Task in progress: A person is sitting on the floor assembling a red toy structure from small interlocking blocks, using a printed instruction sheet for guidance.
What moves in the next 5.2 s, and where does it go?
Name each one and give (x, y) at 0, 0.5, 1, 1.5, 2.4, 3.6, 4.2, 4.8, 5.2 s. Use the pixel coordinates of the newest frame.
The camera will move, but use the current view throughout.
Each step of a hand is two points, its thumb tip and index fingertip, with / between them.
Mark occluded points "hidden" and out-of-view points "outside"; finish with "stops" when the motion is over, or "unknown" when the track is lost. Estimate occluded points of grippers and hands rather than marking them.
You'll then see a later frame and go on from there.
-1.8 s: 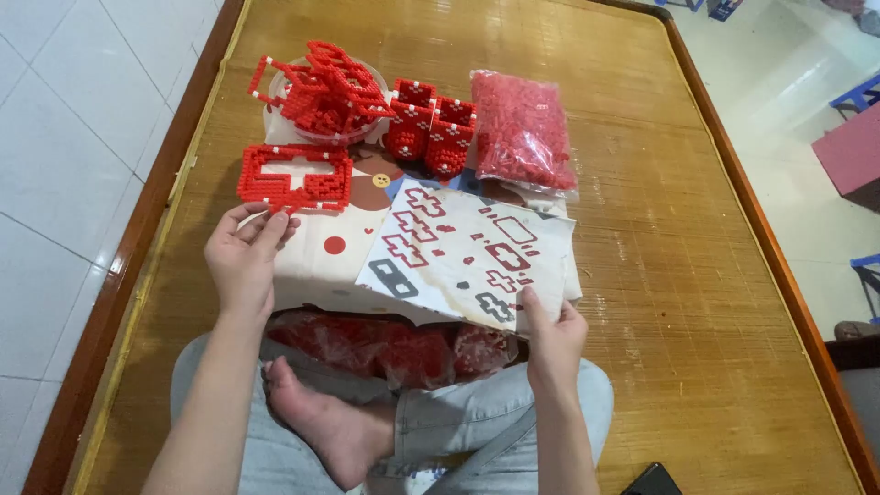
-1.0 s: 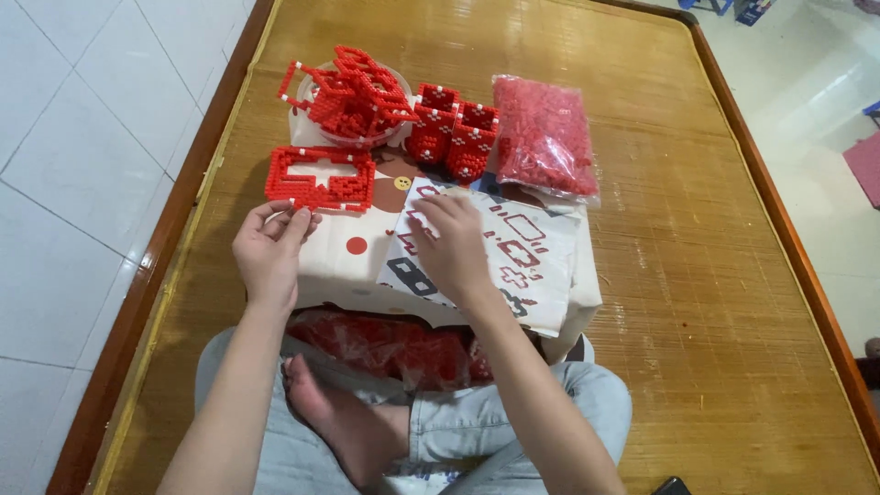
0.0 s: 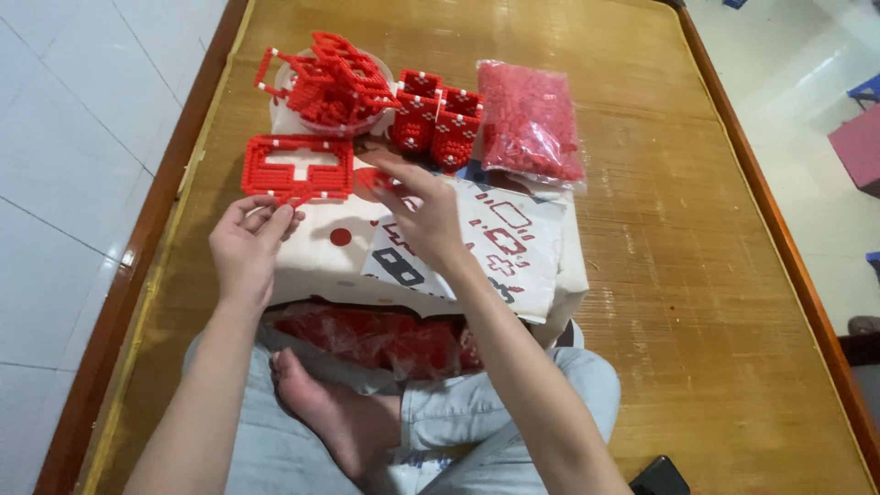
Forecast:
small red block assembly: (369, 179) (422, 216) (429, 208) stops
left hand: (288, 212)/(271, 201) (319, 210)/(301, 193) (421, 219)/(410, 201) (419, 222)/(411, 203) (421, 224)/(417, 205) (420, 217)/(420, 203) (418, 214)/(417, 205) (415, 217)/(416, 206) (421, 229)/(420, 208)
right hand: (370, 189)/(372, 157) (429, 225)/(431, 202) (437, 221)/(439, 198) (447, 220)/(441, 196) (434, 223)/(432, 196) (439, 221)/(439, 194) stops

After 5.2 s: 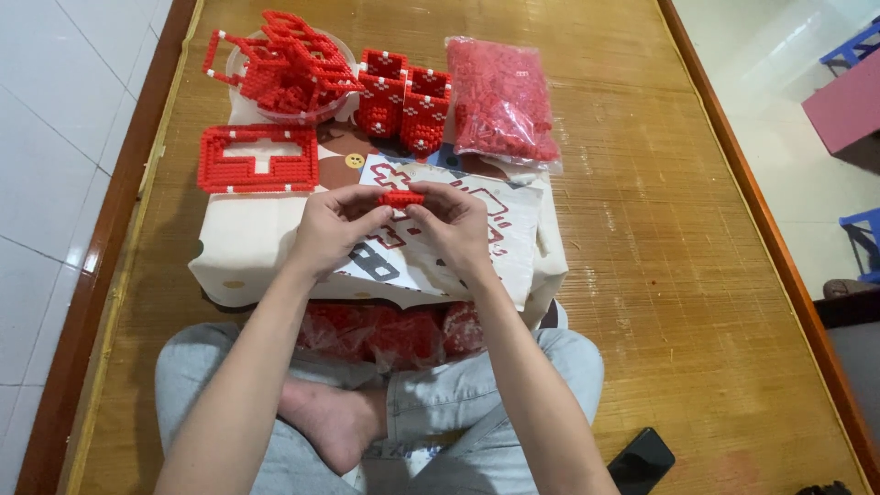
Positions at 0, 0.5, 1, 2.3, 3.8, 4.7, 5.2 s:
left hand: (390, 216)/(388, 194) (387, 207)/(388, 190) (386, 206)/(389, 193) (400, 220)/(402, 203) (404, 226)/(399, 200) (402, 217)/(399, 208) (402, 218)/(403, 207)
right hand: (407, 210)/(410, 183) (402, 214)/(407, 186) (404, 215)/(406, 193) stops

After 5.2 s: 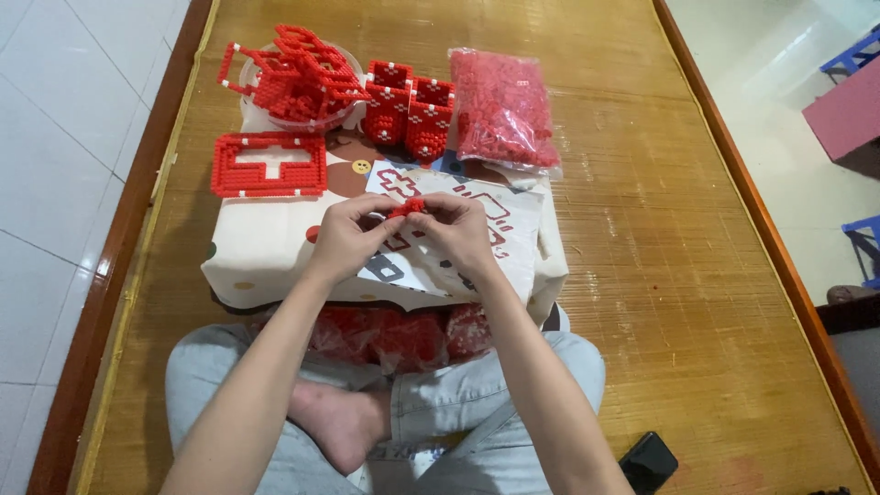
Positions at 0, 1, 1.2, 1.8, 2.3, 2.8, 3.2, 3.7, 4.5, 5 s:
small red block assembly: (408, 208) (434, 219) stops
small white plastic hammer: hidden hidden (544, 238) (473, 228) (475, 228) (468, 229) (457, 231) (450, 242) (470, 236) (480, 235)
left hand: (407, 220)/(407, 210) (420, 238)/(415, 220) (421, 236)/(417, 224) (430, 236)/(425, 219) stops
right hand: (406, 221)/(410, 201) (544, 234)/(550, 225) (543, 247)/(549, 239) (489, 254)/(490, 256) (488, 260)/(492, 246) (485, 259)/(488, 244) (474, 262)/(477, 246) (471, 269)/(473, 253) (492, 267)/(492, 250) (500, 265)/(501, 250)

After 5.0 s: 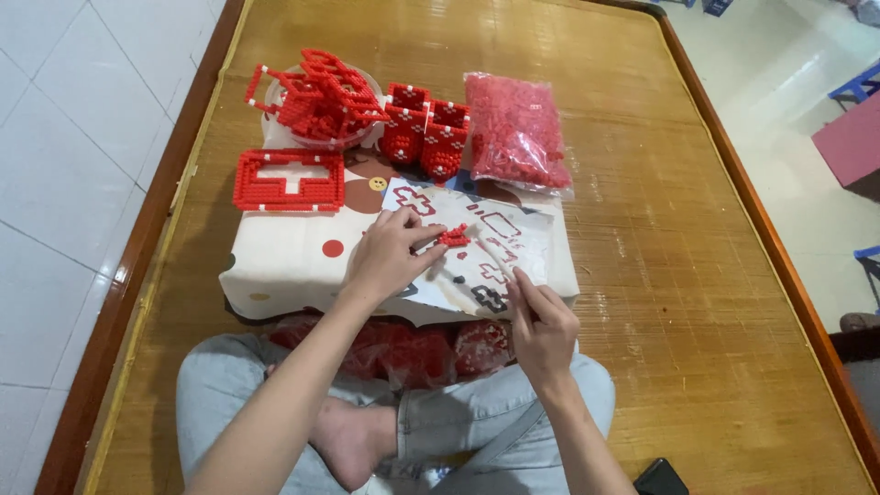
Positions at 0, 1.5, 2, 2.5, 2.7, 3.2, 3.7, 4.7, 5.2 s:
small white plastic hammer: (492, 254) (483, 247) (475, 248) (471, 253) (473, 253) (482, 249) (483, 251) (475, 259) (484, 253)
right hand: (511, 284)/(513, 269) (502, 274)/(503, 259) (492, 276)/(493, 262) (491, 283)/(491, 267) (494, 284)/(495, 267) (500, 280)/(503, 265) (502, 281)/(505, 265) (494, 289)/(496, 272) (502, 279)/(504, 266)

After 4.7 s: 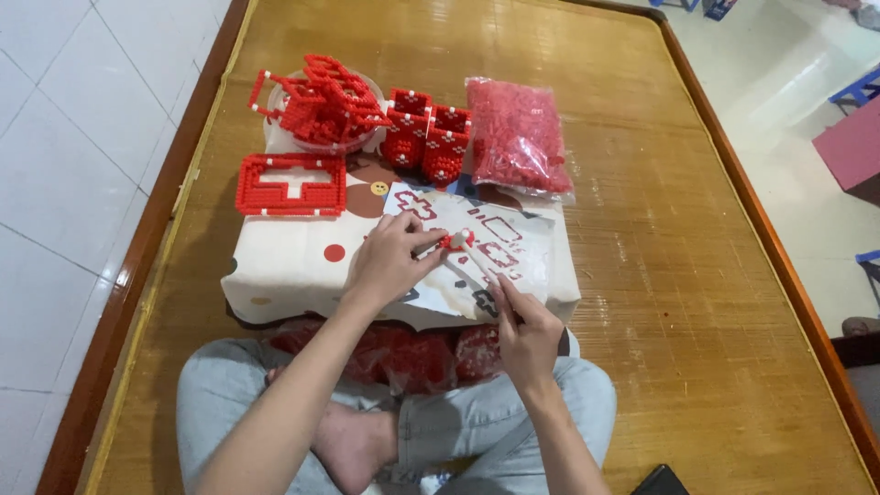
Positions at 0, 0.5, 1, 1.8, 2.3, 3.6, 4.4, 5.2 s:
right hand: (496, 291)/(498, 274) (504, 281)/(505, 268) (504, 283)/(507, 266) (506, 283)/(506, 265) (510, 285)/(510, 269) (515, 284)/(515, 267) (516, 288)/(521, 270) (504, 287)/(510, 270)

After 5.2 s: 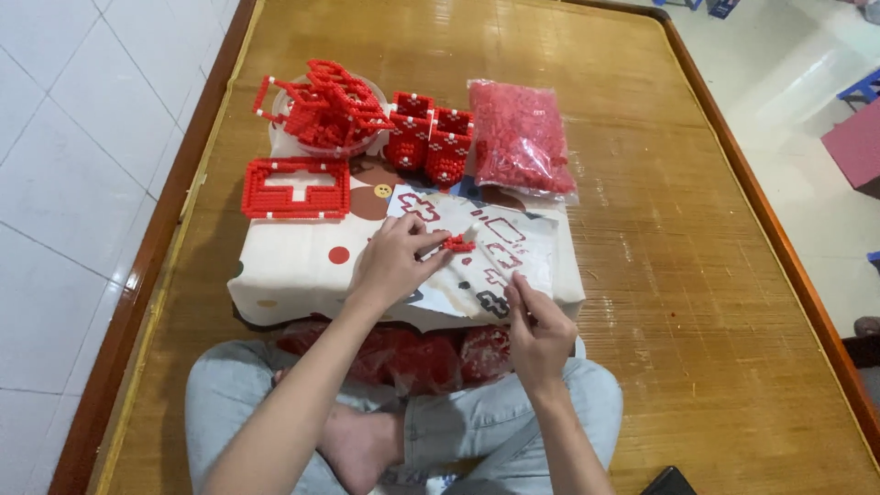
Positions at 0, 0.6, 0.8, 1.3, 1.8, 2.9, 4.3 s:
small red block assembly: (459, 245) (462, 240) (461, 241) (461, 240) (458, 244) (452, 233) (431, 233)
small white plastic hammer: (494, 257) (480, 261) (479, 259) (481, 259) (490, 260) (503, 241) (465, 222)
left hand: (448, 253)/(446, 240) (450, 251)/(447, 238) (452, 251)/(446, 238) (453, 249)/(447, 238) (451, 253)/(447, 241) (442, 251)/(442, 230) (431, 242)/(425, 238)
right hand: (510, 289)/(515, 271) (495, 295)/(499, 275) (493, 294)/(497, 275) (500, 295)/(506, 278) (507, 288)/(513, 274) (525, 261)/(531, 250) (435, 238)/(432, 223)

